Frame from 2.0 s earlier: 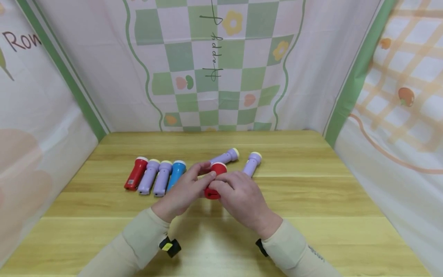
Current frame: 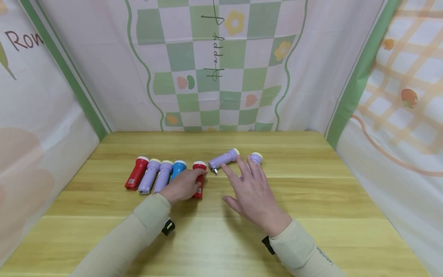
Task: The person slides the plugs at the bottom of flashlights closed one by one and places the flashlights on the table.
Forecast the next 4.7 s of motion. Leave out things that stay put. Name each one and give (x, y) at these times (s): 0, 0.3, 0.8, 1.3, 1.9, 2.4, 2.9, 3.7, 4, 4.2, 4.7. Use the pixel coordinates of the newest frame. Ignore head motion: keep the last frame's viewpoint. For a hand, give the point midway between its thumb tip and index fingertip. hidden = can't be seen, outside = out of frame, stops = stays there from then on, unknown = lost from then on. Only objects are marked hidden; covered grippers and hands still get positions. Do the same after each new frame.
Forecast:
red flashlight: (199, 180) (198, 181) (196, 179) (191, 177) (191, 177) (190, 180) stops
left hand: (214, 178) (212, 179) (209, 191) (206, 188) (207, 187) (220, 177) (229, 172) (236, 173) (234, 174) (232, 176) (233, 178)

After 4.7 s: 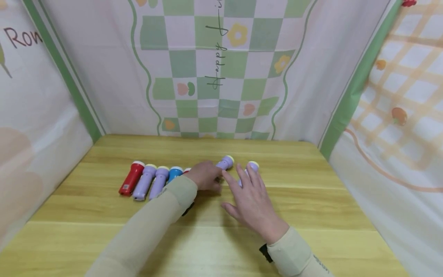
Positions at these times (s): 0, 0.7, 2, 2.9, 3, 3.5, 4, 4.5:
purple flashlight: (221, 166) (217, 166) (213, 180) (214, 192) (213, 194) (216, 199) (219, 196) (219, 196)
left hand: (230, 185) (228, 174) (225, 176) (229, 184) (229, 184) (232, 186) stops
right hand: (232, 189) (232, 187) (234, 184) (232, 180) (232, 180) (232, 183) (234, 188) (233, 190)

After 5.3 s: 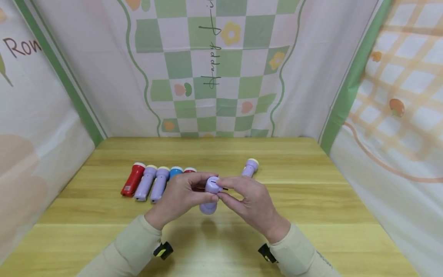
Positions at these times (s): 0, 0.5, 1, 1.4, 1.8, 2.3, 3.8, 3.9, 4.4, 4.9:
purple flashlight: (210, 195) (210, 196) (209, 197) (209, 198) (209, 199) (209, 197) (208, 178) (207, 177) (208, 177) (211, 178)
left hand: (228, 187) (227, 188) (227, 189) (228, 190) (227, 190) (227, 189) (222, 178) (221, 177) (225, 177) (227, 188)
right hand: (226, 190) (224, 191) (224, 192) (223, 192) (222, 193) (222, 191) (233, 178) (234, 178) (237, 178) (239, 178)

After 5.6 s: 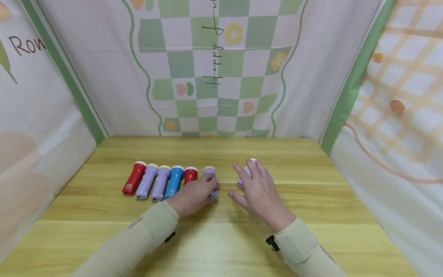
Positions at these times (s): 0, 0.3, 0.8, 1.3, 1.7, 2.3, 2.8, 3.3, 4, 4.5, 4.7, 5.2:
left hand: (227, 195) (227, 194) (223, 197) (216, 196) (214, 193) (213, 193) (217, 192) (239, 189) (253, 184) (258, 191) (256, 192) (256, 194)
right hand: (241, 178) (241, 179) (240, 179) (241, 179) (241, 179) (242, 179) (246, 181) (252, 183) stops

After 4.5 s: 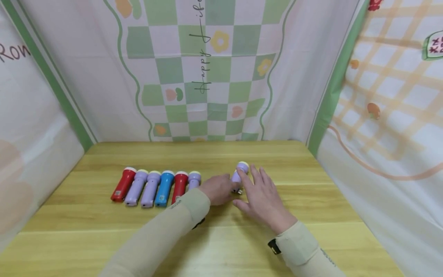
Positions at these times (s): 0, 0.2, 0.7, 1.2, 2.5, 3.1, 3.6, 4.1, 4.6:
purple flashlight: (239, 177) (238, 177) (236, 179) (232, 179) (222, 180) (218, 186) (212, 184) (210, 188) (209, 193)
left hand: (248, 193) (246, 194) (245, 195) (240, 191) (234, 183) (232, 181) (226, 176) (226, 176) (225, 180)

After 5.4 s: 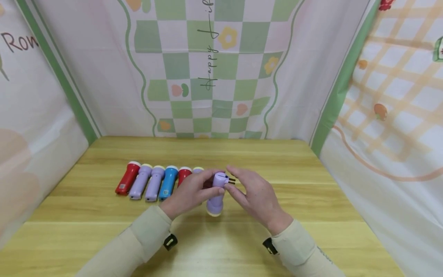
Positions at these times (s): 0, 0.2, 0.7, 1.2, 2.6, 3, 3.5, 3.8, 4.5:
purple flashlight: (217, 194) (218, 195) (218, 192) (217, 191) (216, 189) (218, 184) (218, 184) (219, 184) (215, 178)
right hand: (235, 177) (234, 179) (233, 182) (232, 182) (225, 188) (226, 182) (227, 184) (228, 185) (232, 180)

